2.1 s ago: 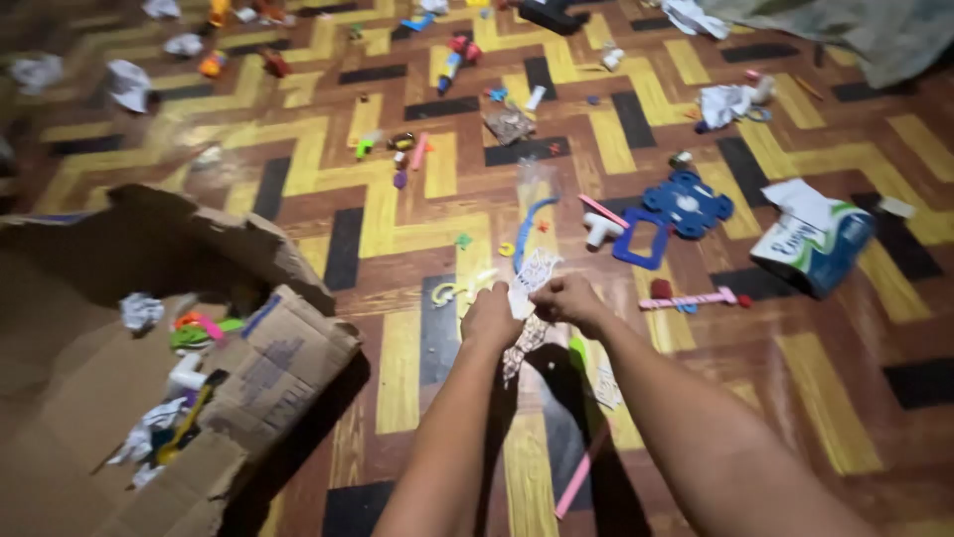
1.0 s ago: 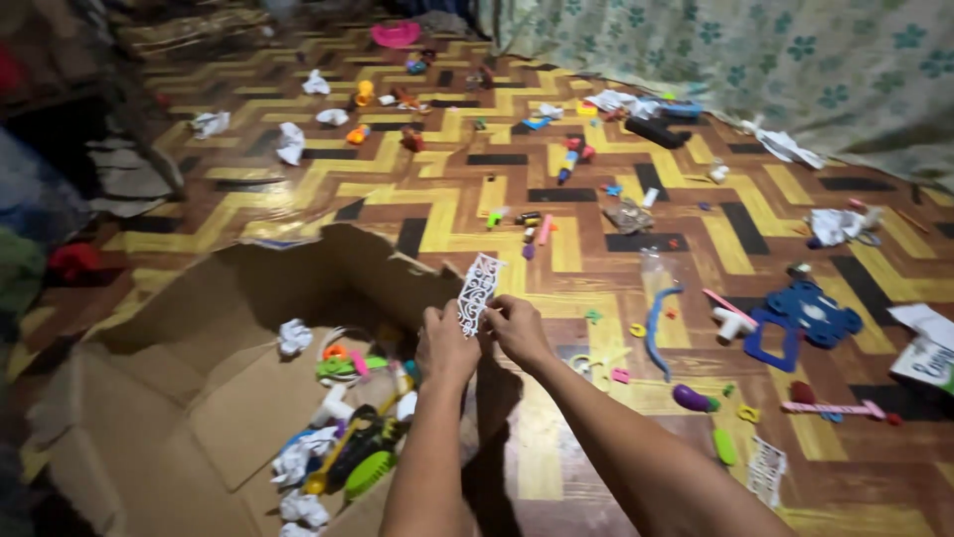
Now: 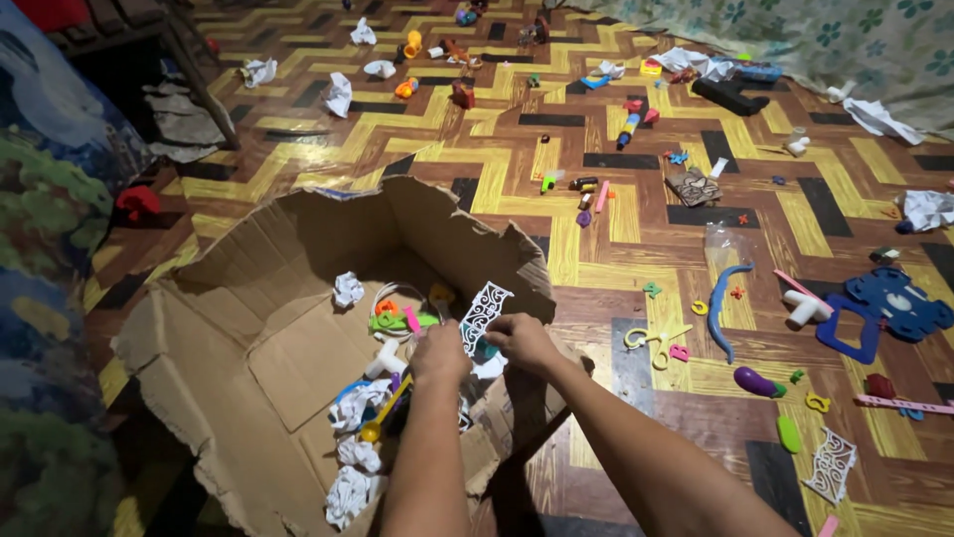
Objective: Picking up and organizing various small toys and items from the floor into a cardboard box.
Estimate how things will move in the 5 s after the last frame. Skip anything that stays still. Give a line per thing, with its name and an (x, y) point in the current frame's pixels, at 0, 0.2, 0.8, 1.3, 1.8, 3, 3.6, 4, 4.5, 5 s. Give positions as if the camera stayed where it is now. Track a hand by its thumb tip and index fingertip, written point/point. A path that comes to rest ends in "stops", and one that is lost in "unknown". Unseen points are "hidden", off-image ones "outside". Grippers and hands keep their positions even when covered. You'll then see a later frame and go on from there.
white ornate toy fence panel: (481, 318) (475, 320) (468, 319) (451, 348) (433, 378) stops
pale yellow toy scissors: (654, 342) (654, 342) (654, 342) (654, 342) hidden (673, 356) (641, 347) (623, 304) (577, 298) (509, 277)
left hand: (459, 356)/(453, 335) (458, 362)/(446, 330) (464, 371)/(442, 337) (513, 319)/(506, 287) (634, 338)/(635, 330) (675, 378)/(660, 349) (656, 350)/(645, 338) (631, 319)/(618, 306) (587, 304)/(573, 292) (518, 295)/(503, 282)
right hand: (486, 336)/(489, 331) (480, 342)/(483, 335) (479, 341)/(482, 334) (520, 322)/(514, 309) (646, 339)/(644, 329) (672, 380)/(669, 373) (648, 355)/(640, 355) (636, 323)/(623, 322) (598, 309)/(584, 308) (524, 297)/(517, 297)

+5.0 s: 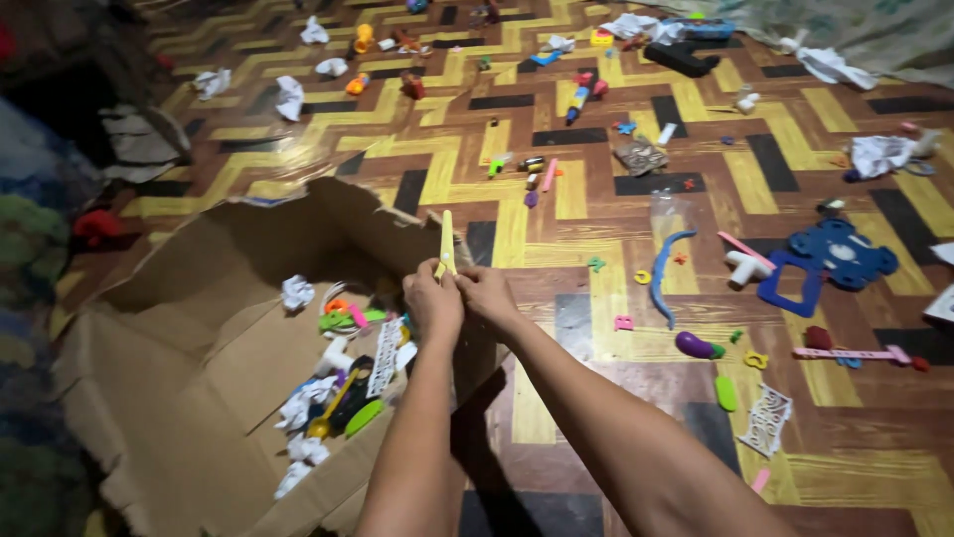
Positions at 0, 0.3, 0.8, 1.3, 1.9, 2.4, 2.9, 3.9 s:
pale yellow toy scissors: (446, 257) (390, 265) (338, 295) (354, 329) (373, 367) stops
small pink plastic piece: (623, 322) (623, 322) (623, 322) (623, 322) (623, 322) (623, 322) (619, 329) (612, 341)
left hand: (447, 273)/(434, 262) (393, 285)/(380, 273) (343, 316)/(330, 303) (347, 309)/(319, 289) (469, 277)/(462, 259) (558, 296)/(557, 288) (621, 322)/(618, 309) (609, 336)/(600, 321)
right hand: (455, 274)/(451, 275) (399, 285)/(394, 287) (349, 316)/(354, 314) (351, 312)/(383, 271) (474, 281)/(472, 272) (562, 306)/(560, 296) (628, 330)/(628, 314) (618, 343)/(625, 330)

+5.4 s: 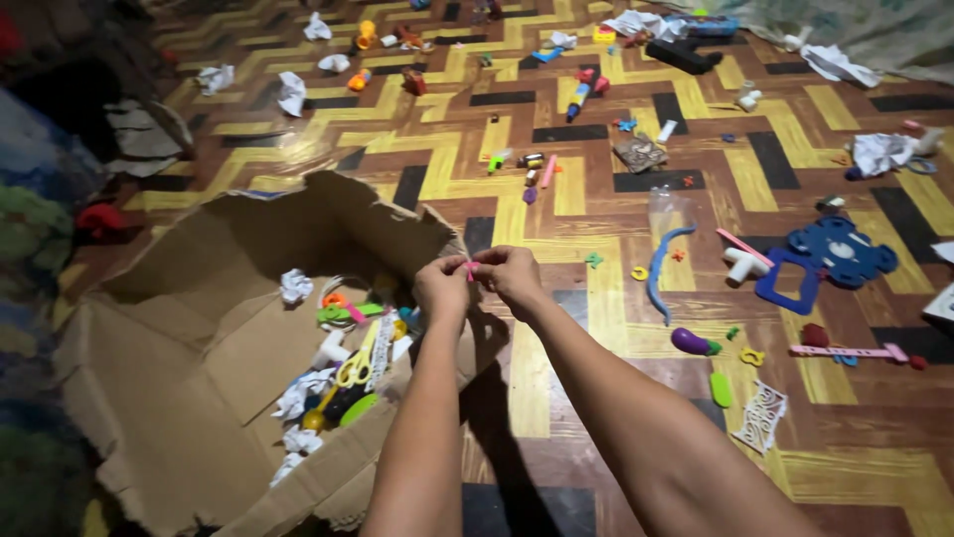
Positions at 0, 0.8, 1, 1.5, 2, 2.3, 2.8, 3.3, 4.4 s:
small pink plastic piece: (470, 270) (371, 291) (359, 294) (377, 360) stops
purple toy eggplant: (693, 343) (693, 343) (693, 343) (693, 343) (693, 343) (693, 343) (705, 353) (716, 362) (691, 347)
left hand: (467, 265)/(462, 261) (369, 291)/(362, 286) (357, 295)/(351, 291) (346, 297)/(301, 265) (446, 268)/(447, 263) (554, 274)/(554, 270) (707, 341)/(710, 335) (720, 365)/(710, 349) (695, 350)/(674, 329)
right hand: (473, 269)/(475, 262) (371, 294)/(379, 284) (357, 299)/(366, 288) (352, 298)/(389, 240) (453, 273)/(456, 270) (557, 280)/(559, 280) (708, 346)/(708, 344) (718, 369)/(738, 361) (700, 352)/(722, 343)

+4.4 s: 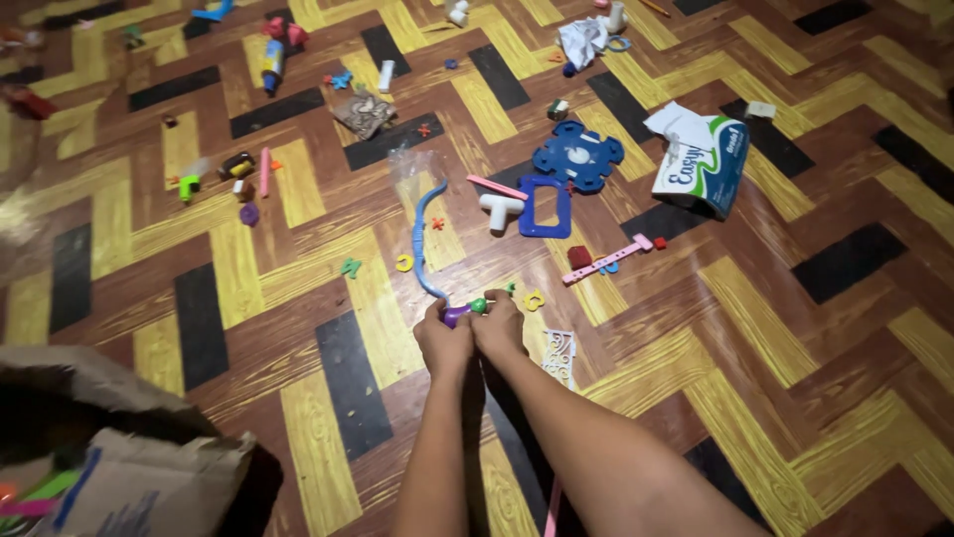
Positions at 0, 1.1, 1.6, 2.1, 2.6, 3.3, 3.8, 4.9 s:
purple toy eggplant: (462, 312) (133, 395) outside outside outside outside outside outside
flat lime green toy piece: (506, 344) (506, 344) (506, 344) (506, 344) (506, 344) (506, 344) hidden (489, 324)
left hand: (464, 316)/(440, 301) (133, 398)/(98, 399) outside outside outside outside (272, 298)/(255, 290) (482, 332)/(471, 322)
right hand: (470, 314)/(489, 293) (151, 390)/(163, 345) outside outside outside (87, 486)/(29, 423) (290, 303)/(287, 286) (494, 311)/(500, 309)

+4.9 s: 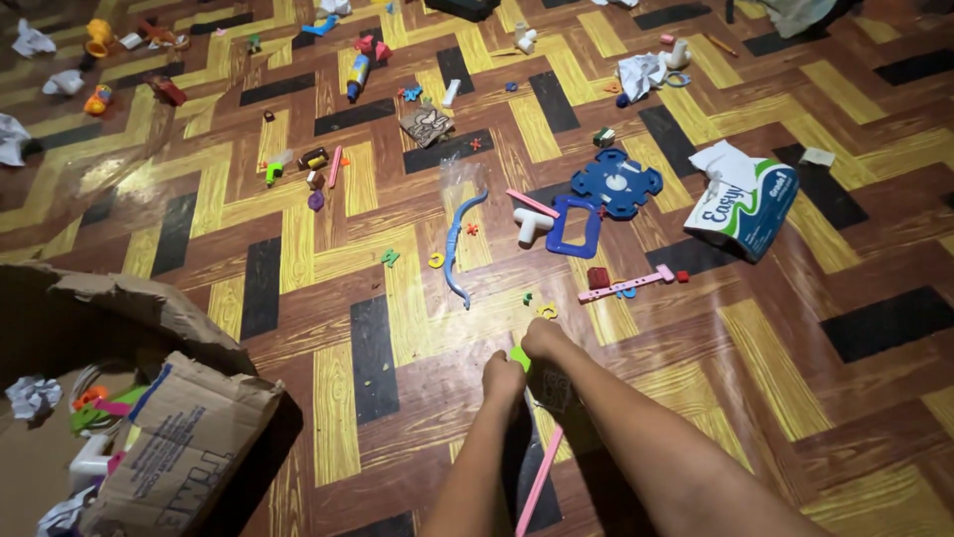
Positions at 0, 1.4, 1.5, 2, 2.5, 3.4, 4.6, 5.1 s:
flat lime green toy piece: (520, 357) (137, 409) (81, 431) outside outside hidden hidden hidden
white ornate toy fence panel: (566, 413) (566, 413) (566, 413) (566, 413) (566, 413) (566, 413) (568, 364) (559, 368)
left hand: (511, 364)/(502, 351) (170, 363)/(182, 355) (126, 381)/(144, 367) outside outside (224, 349)/(230, 339) (564, 349)/(562, 339) (556, 361)/(545, 358)
right hand: (529, 342)/(536, 342) (180, 367)/(192, 354) (138, 380)/(148, 368) outside outside (242, 354)/(256, 338) (572, 356)/(580, 360) (562, 366)/(571, 366)

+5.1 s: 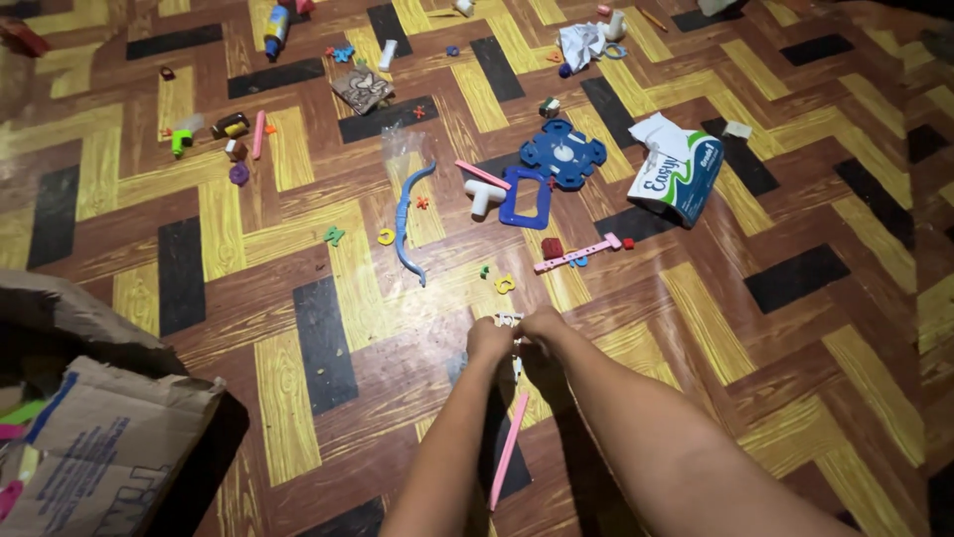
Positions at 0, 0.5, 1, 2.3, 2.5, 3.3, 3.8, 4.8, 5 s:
white ornate toy fence panel: (511, 334) (466, 302) (318, 267) outside outside (25, 482) stops
left hand: (509, 328)/(496, 326) (456, 285)/(440, 282) (300, 281)/(302, 265) outside outside (294, 299)/(301, 301) (496, 357)/(501, 353) (496, 381)/(495, 366) (465, 358)/(465, 342)
right hand: (513, 333)/(522, 331) (460, 287)/(462, 292) (310, 272)/(322, 270) outside outside (311, 309)/(324, 301) (503, 361)/(508, 361) (495, 368)/(508, 368) (468, 347)/(470, 352)

